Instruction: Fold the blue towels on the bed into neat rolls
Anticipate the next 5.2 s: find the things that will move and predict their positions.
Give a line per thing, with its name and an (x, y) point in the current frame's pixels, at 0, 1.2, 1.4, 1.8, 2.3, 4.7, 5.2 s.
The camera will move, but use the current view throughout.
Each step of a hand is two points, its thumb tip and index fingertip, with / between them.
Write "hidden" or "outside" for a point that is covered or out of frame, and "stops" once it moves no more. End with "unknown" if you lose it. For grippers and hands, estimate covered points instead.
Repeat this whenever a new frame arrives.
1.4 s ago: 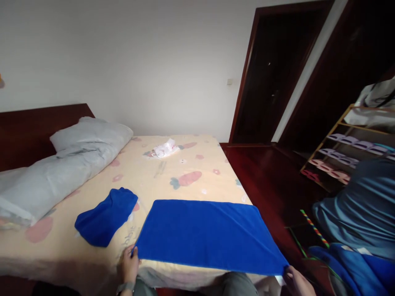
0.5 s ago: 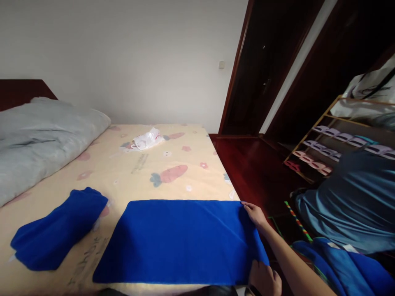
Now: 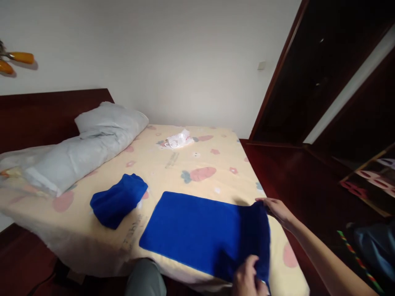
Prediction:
blue towel with white tag: (207, 234) (180, 233) (179, 229) (201, 241) (226, 245) (213, 226) (213, 226)
left hand: (263, 280)/(258, 256) (144, 242)/(147, 243) (141, 238)/(143, 240) (132, 238)/(132, 235) unknown
right hand: (262, 200)/(255, 201) (166, 193)/(165, 193) (175, 187)/(174, 188) (279, 230)/(274, 225) (305, 236)/(301, 221) unknown

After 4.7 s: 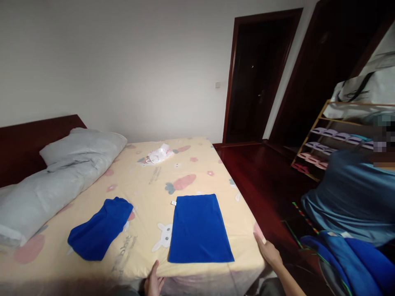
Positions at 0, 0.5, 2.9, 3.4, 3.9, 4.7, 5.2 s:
left hand: (158, 262)/(158, 265) (162, 262)/(166, 265) (172, 262)/(176, 274) unknown

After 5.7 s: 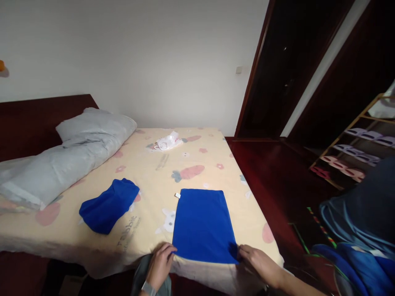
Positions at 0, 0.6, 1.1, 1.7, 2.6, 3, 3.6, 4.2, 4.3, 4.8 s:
blue towel with white tag: (204, 225) (204, 217) (203, 217) (204, 220) (204, 218) (204, 219) (203, 220) (203, 215) stops
left hand: (172, 253)/(179, 250) (178, 232)/(176, 233) (176, 234)/(175, 234) (176, 237)/(175, 236) (206, 262)/(209, 243) (200, 261)/(199, 239) (174, 246)/(180, 235) (175, 232)/(174, 226) (177, 232)/(174, 225) (174, 230)/(173, 226)
right hand: (245, 262)/(240, 263) (233, 243)/(237, 248) (235, 239)/(243, 249) (233, 244)/(237, 248) (227, 262)/(215, 245) (229, 270)/(217, 247) (236, 254)/(226, 243) (235, 233)/(233, 230) stops

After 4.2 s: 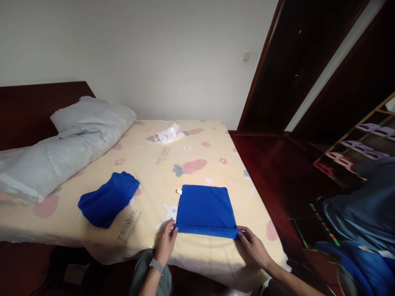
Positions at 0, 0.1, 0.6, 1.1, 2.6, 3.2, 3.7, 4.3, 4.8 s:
blue towel with white tag: (206, 211) (206, 211) (206, 213) (205, 216) (205, 215) (208, 216) (208, 217) (208, 218) (208, 222)
left hand: (177, 228)/(175, 222) (178, 229)/(175, 221) (175, 227)/(174, 222) (175, 231)/(176, 228) (178, 239)/(186, 226) (178, 230)/(180, 227) (181, 230)/(180, 222) (183, 229)/(180, 223) (178, 229)/(178, 227)
right hand: (239, 231)/(236, 228) (239, 230)/(236, 227) (239, 231)/(235, 229) (239, 233)/(235, 233) (241, 246)/(228, 233) (243, 238)/(237, 234) (239, 234)/(237, 227) (240, 230)/(237, 229) (241, 234)/(243, 235)

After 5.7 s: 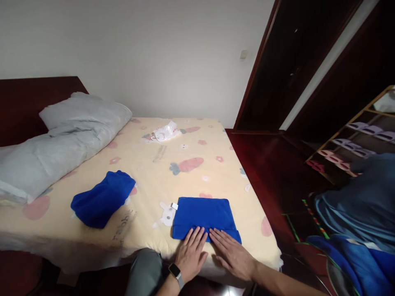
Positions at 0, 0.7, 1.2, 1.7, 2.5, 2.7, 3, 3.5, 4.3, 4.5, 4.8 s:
left hand: (207, 252)/(209, 233) (181, 240)/(186, 225) (203, 243)/(205, 226) (196, 237)/(195, 221) (197, 215)/(196, 203) (200, 224)/(202, 210) (200, 223)/(200, 210) (185, 214)/(186, 209) (184, 219)/(187, 214) (183, 243)/(189, 232) (183, 238)/(191, 227)
right hand: (218, 257)/(209, 235) (235, 248)/(227, 230) (210, 246)/(203, 228) (227, 241)/(221, 223) (214, 222)/(210, 208) (206, 232)/(200, 217) (216, 213)/(214, 201) (228, 224)/(224, 215) (229, 219)/(224, 211) (228, 228)/(223, 218) (226, 209)/(225, 200)

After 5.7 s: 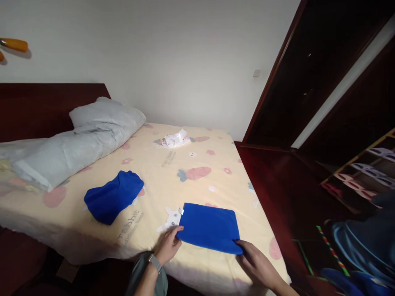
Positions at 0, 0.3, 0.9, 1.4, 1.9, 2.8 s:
left hand: (177, 239)/(185, 227) (182, 225)/(182, 218) (183, 227)/(182, 217) (182, 224)/(181, 219) (206, 245)/(212, 231) (184, 225)/(187, 216)
right hand: (241, 254)/(235, 241) (241, 240)/(238, 236) (241, 235)/(238, 234) (239, 236)/(238, 230) (224, 248)/(216, 232) (238, 236)/(235, 226)

